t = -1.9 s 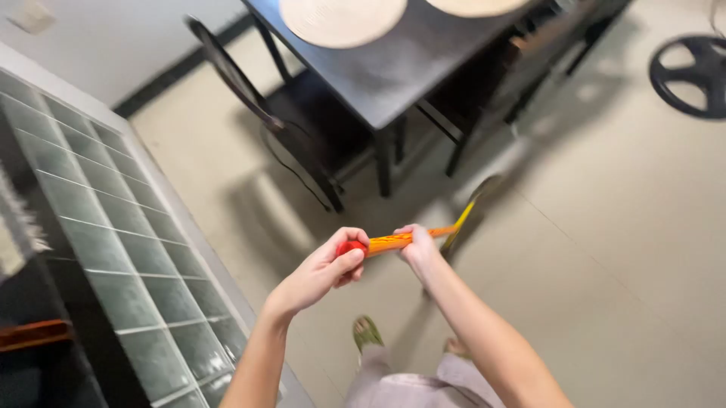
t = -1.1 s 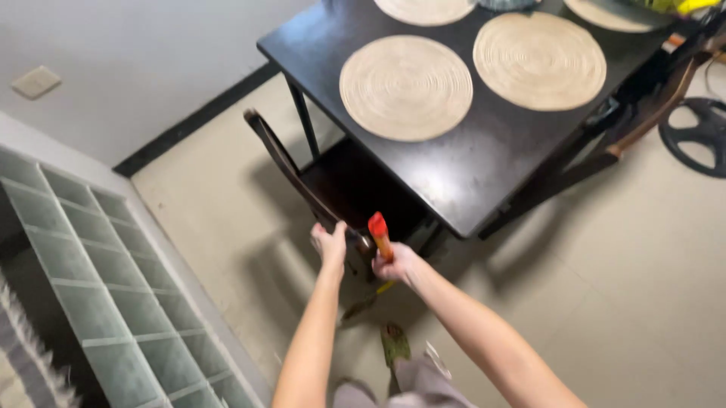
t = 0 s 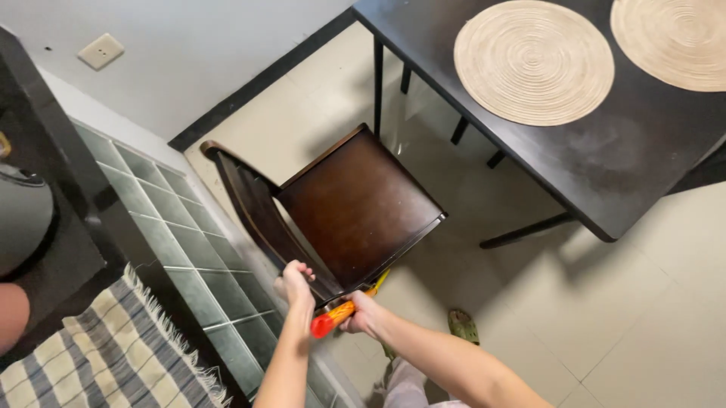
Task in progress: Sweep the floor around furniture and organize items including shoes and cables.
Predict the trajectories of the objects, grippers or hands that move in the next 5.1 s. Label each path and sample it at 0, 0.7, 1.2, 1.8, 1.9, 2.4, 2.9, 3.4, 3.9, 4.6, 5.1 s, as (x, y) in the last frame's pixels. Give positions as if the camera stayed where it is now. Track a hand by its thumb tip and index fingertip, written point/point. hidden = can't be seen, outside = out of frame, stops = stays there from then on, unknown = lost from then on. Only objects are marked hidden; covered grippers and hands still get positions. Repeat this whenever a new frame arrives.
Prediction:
orange-handled grass broom: (361, 300) (424, 274) (477, 264) (477, 150) (458, 132) (450, 182) (508, 285) (635, 373) outside outside outside
dark wooden dining chair: (335, 221) (301, 224) stops
left hand: (297, 262)/(299, 265) (255, 231)/(219, 217) (551, 280)/(522, 287) (526, 213)/(491, 192) (494, 186)/(477, 170) (489, 238)/(475, 232) (575, 392)/(567, 381) outside outside outside outside
right hand: (342, 294)/(339, 297) (420, 277)/(429, 277) (485, 276)/(471, 281) (473, 163)/(477, 171) (459, 145)/(449, 151) (469, 208)/(470, 215) (530, 329)/(528, 329) outside (704, 376)/(702, 379) outside outside

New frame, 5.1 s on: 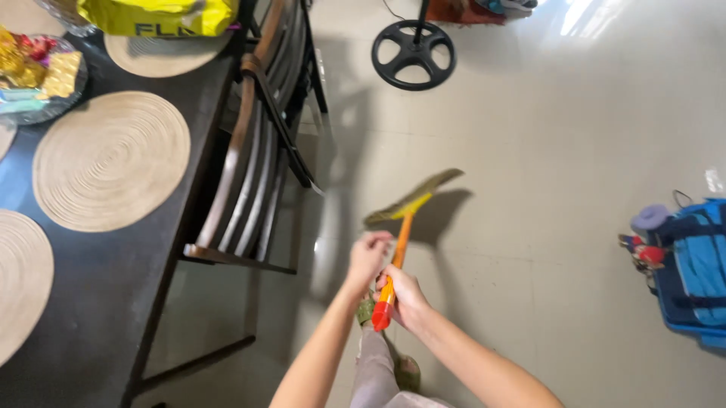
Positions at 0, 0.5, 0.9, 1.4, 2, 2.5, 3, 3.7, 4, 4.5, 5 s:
orange-handled grass broom: (404, 238) (314, 174) (340, 177) (399, 213) (380, 345) (354, 407) (265, 299) (263, 231) (350, 224) (476, 189) (365, 85)
dark wooden dining chair: (236, 210) (241, 200) (250, 212) (280, 287) outside outside stops
left hand: (384, 240)/(389, 234) (222, 170)/(235, 168) (231, 214)/(235, 208) (264, 355)/(273, 354) outside outside (339, 344)/(320, 347) (329, 242)/(309, 239) (449, 255)/(420, 247) (473, 197)/(469, 194) (304, 60)/(294, 38)
right hand: (386, 267)/(383, 273) (313, 205)/(316, 208) (345, 204)/(348, 206) (396, 237)/(399, 237) (377, 401)/(382, 400) outside (302, 330)/(305, 330) (303, 244)/(299, 246) (424, 249)/(411, 247) (501, 214)/(509, 217) (353, 99)/(356, 102)

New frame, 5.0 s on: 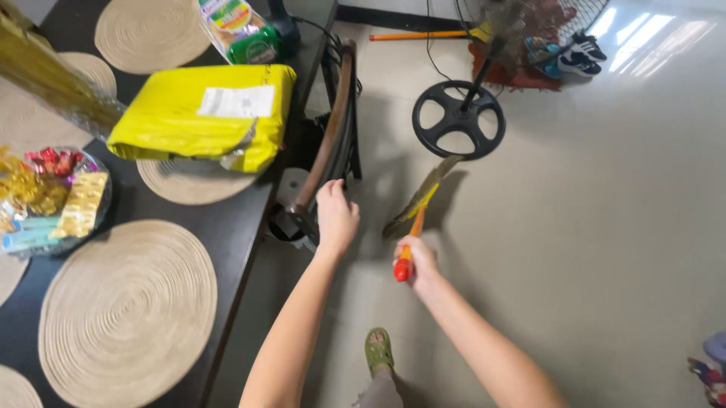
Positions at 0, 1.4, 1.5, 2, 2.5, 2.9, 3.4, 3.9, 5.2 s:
orange-handled grass broom: (417, 224) (340, 286) (330, 307) (327, 323) (330, 235) (285, 225) (336, 218) (405, 230) (324, 207)
dark wooden chair loaded with appliances: (318, 164) (291, 310) (279, 333) (259, 404) (272, 325) stops
left hand: (351, 204)/(341, 180) (286, 407)/(274, 394) outside outside (384, 309)/(351, 307) (320, 243)/(298, 247) (398, 250)/(380, 252) unknown
right hand: (402, 240)/(405, 243) (296, 313)/(299, 317) (284, 346)/(289, 349) (323, 379)/(327, 376) (347, 284)/(347, 283) (298, 247)/(300, 246) (391, 258)/(390, 259) (471, 306)/(463, 295) (369, 231)/(364, 227)

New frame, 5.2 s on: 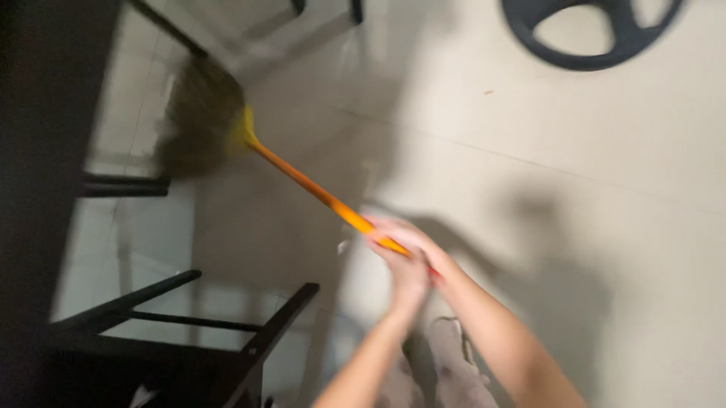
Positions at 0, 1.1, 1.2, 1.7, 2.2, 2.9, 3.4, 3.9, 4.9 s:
orange-handled grass broom: (289, 172) (442, 169) (433, 150) outside outside (286, 109) outside (277, 50) outside
left hand: (415, 244)/(372, 235) outside/(516, 348) (574, 352)/(502, 304) outside outside (440, 284)/(366, 244) (313, 114)/(268, 86) (324, 152)/(302, 132) outside
right hand: (372, 238)/(366, 219) (479, 331)/(462, 308) (455, 268)/(446, 246) outside outside (355, 239)/(349, 230) (269, 83)/(266, 82) (298, 130)/(297, 121) outside

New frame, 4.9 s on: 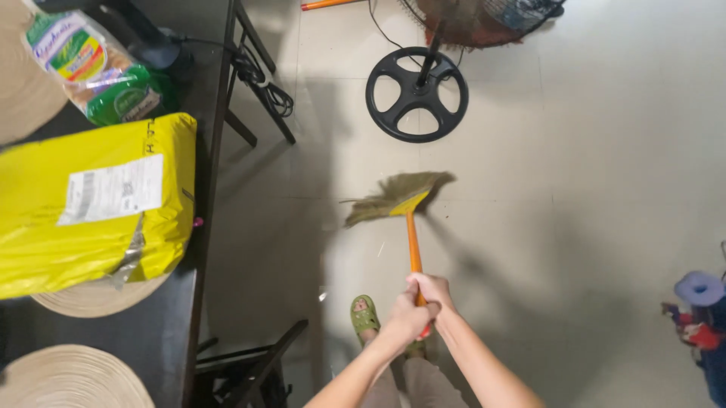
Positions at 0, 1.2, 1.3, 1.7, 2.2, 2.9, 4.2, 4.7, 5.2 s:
orange-handled grass broom: (412, 232) (512, 253) (515, 234) (400, 85) outside (337, 79) (442, 207) (426, 256) (508, 268)
left hand: (435, 308)/(421, 290) (523, 304)/(518, 308) (510, 279)/(504, 282) (407, 155)/(392, 143) (332, 34)/(315, 30) (358, 116)/(354, 119) (506, 342)/(483, 324) (489, 331)/(474, 321) (488, 323)/(487, 317)
right hand: (409, 279)/(412, 287) (496, 268)/(487, 271) (493, 255)/(483, 257) (385, 131)/(381, 140) (315, 20)/(314, 27) (349, 125)/(350, 128) (465, 289)/(452, 291) (447, 302)/(447, 309) (558, 376)/(539, 361)

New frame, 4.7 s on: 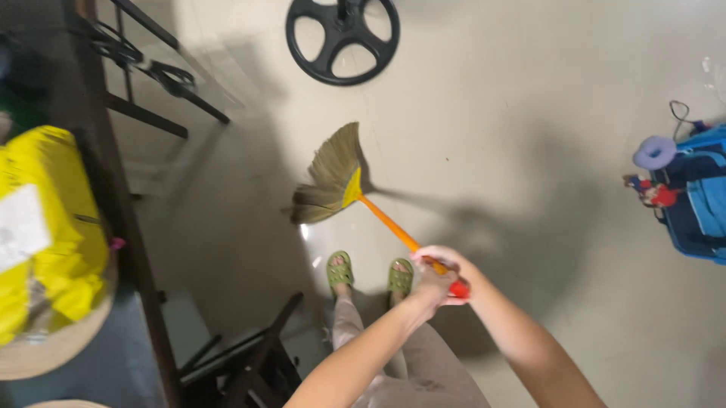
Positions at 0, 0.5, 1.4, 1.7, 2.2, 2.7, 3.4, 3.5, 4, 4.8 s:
orange-handled grass broom: (380, 215) (464, 203) (447, 160) (454, 186) (431, 185) (423, 214) (566, 165) (576, 130) outside outside
small white scrap: hidden hidden (405, 217) (435, 242) hidden hidden hidden hidden hidden hidden
left hand: (456, 272)/(442, 265) (456, 263)/(455, 257) (409, 216)/(407, 216) (436, 240)/(435, 239) (451, 246)/(439, 234) (449, 231)/(455, 239) (565, 153)/(564, 148) (584, 116)/(583, 112) outside outside
right hand: (412, 255)/(414, 260) (530, 293)/(511, 284) (429, 225)/(429, 226) (459, 270)/(459, 274) (458, 304)/(458, 295) (452, 237)/(460, 241) (581, 179)/(586, 182) (590, 140)/(593, 143) outside outside

